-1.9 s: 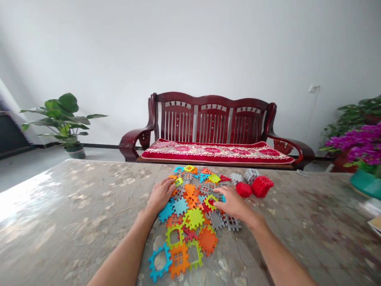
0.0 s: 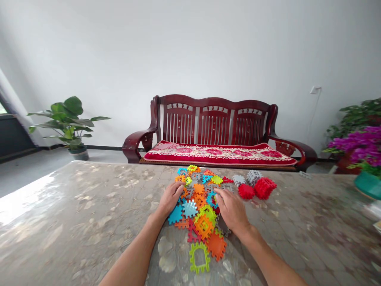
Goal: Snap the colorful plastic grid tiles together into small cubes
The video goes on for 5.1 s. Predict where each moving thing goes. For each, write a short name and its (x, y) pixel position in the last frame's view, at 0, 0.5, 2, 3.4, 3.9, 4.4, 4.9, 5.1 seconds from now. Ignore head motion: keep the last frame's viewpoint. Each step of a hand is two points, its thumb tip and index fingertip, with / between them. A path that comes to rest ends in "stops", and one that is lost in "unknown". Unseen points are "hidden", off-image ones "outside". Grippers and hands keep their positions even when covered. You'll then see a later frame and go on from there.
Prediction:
blue frame tile: (212, 199) (216, 203) (216, 203) (216, 203) (216, 203) (216, 205) (222, 189) (224, 187)
lime green arch tile: (199, 257) (199, 257) hidden (209, 268) (196, 246) stops
solid red square tile: hidden hidden (220, 213) (220, 213) (220, 213) (217, 214) (220, 198) (223, 199)
red triangular tile: (193, 234) (193, 234) (193, 234) hidden (181, 251) (179, 245) stops
left hand: (183, 185)/(186, 185) (178, 177)/(181, 175) (216, 172)/(215, 169) outside/(231, 240) (205, 222)/(209, 207) (157, 194)/(156, 190) (160, 196)/(161, 192) (161, 196)/(162, 192)
right hand: (218, 196)/(214, 191) (225, 193)/(221, 192) (227, 190)/(221, 194) (235, 188)/(229, 191) (234, 188)/(228, 191) (222, 218)/(212, 196) (222, 195)/(224, 198) (224, 192)/(222, 188)

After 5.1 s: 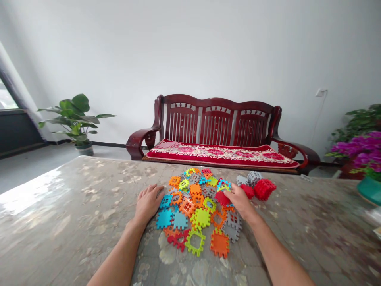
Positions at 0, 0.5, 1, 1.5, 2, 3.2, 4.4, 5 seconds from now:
solid red square tile: (223, 198) (220, 208) (221, 210) (219, 208) (245, 187) stops
right hand: (224, 191)/(221, 187) (220, 207)/(218, 198) (228, 203)/(221, 192) (223, 217)/(216, 204) (244, 188)/(243, 182) (242, 193)/(243, 187) (233, 194)/(229, 190) (202, 217)/(196, 208)

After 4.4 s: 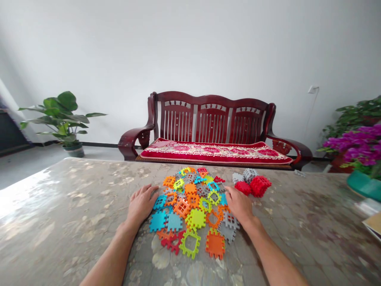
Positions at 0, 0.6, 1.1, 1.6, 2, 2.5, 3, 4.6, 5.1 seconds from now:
lime green arch tile: (190, 243) (190, 243) (190, 243) (191, 234) (192, 227) (197, 219) (197, 220) (195, 224) (195, 224)
red triangular tile: (173, 242) (173, 242) (173, 242) (171, 244) (183, 222) (224, 186) (230, 191) stops
red grid tile: (202, 171) (202, 171) (202, 171) (202, 171) (202, 171) (202, 171) (202, 171) (204, 177) (205, 180)
left hand: (156, 192)/(157, 188) (158, 193)/(161, 189) (158, 193)/(161, 190) (159, 193)/(161, 189) (159, 193)/(161, 189) (159, 192)/(162, 188) (171, 199)/(173, 197) (162, 191)/(166, 192) (162, 192)/(166, 192)
right hand: (228, 192)/(225, 189) (197, 218)/(191, 209) (194, 224)/(189, 222) (171, 254)/(174, 244) (183, 227)/(181, 222) (221, 186)/(220, 182) (197, 204)/(194, 205) (206, 176)/(202, 172) (204, 178)/(205, 173)

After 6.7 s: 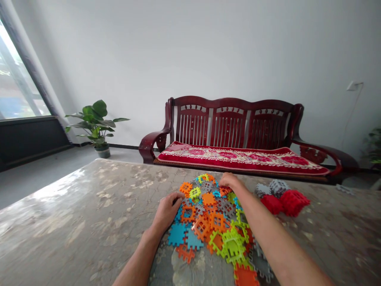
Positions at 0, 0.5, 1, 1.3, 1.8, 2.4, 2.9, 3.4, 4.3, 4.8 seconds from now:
red grid tile: (224, 190) (221, 188) (235, 203) (236, 205) (235, 203) (300, 192) (299, 193) (297, 195) stops
right hand: (219, 189)/(220, 184) (219, 183)/(218, 179) (237, 191)/(233, 187) (240, 207)/(238, 195) (239, 210)/(237, 196) (300, 193)/(302, 187) (293, 189)/(293, 180) (265, 209)/(255, 203) (256, 211)/(249, 211) (265, 210)/(252, 207)

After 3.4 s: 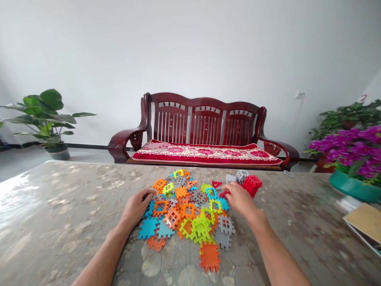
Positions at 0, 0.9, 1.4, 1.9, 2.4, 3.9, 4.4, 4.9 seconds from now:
right hand: (229, 195)/(222, 191) (223, 198)/(218, 198) (230, 195)/(220, 195) (226, 193)/(219, 190) (225, 181)/(216, 174) (224, 189)/(215, 188) stops

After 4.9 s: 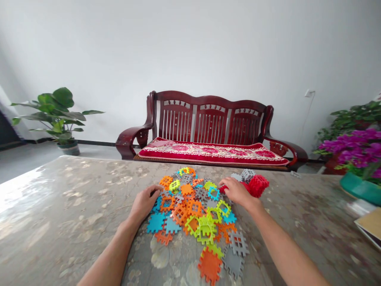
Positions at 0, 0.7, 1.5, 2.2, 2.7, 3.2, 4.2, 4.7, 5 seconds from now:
pile of colorful plastic tiles: (193, 210) (190, 208) (182, 206) stops
lime green arch tile: (193, 225) (192, 223) (174, 215) stops
red triangular tile: (223, 189) (225, 190) (225, 190) (225, 190) (223, 189) (223, 189) (246, 201) (245, 201) hidden
right hand: (229, 191)/(220, 188) (207, 244)/(208, 215) (229, 199)/(222, 196) (232, 196)/(227, 189) (228, 192)/(223, 189) (228, 194)/(223, 190) (250, 204)/(247, 197) (248, 204)/(244, 197) (232, 209)/(229, 205)

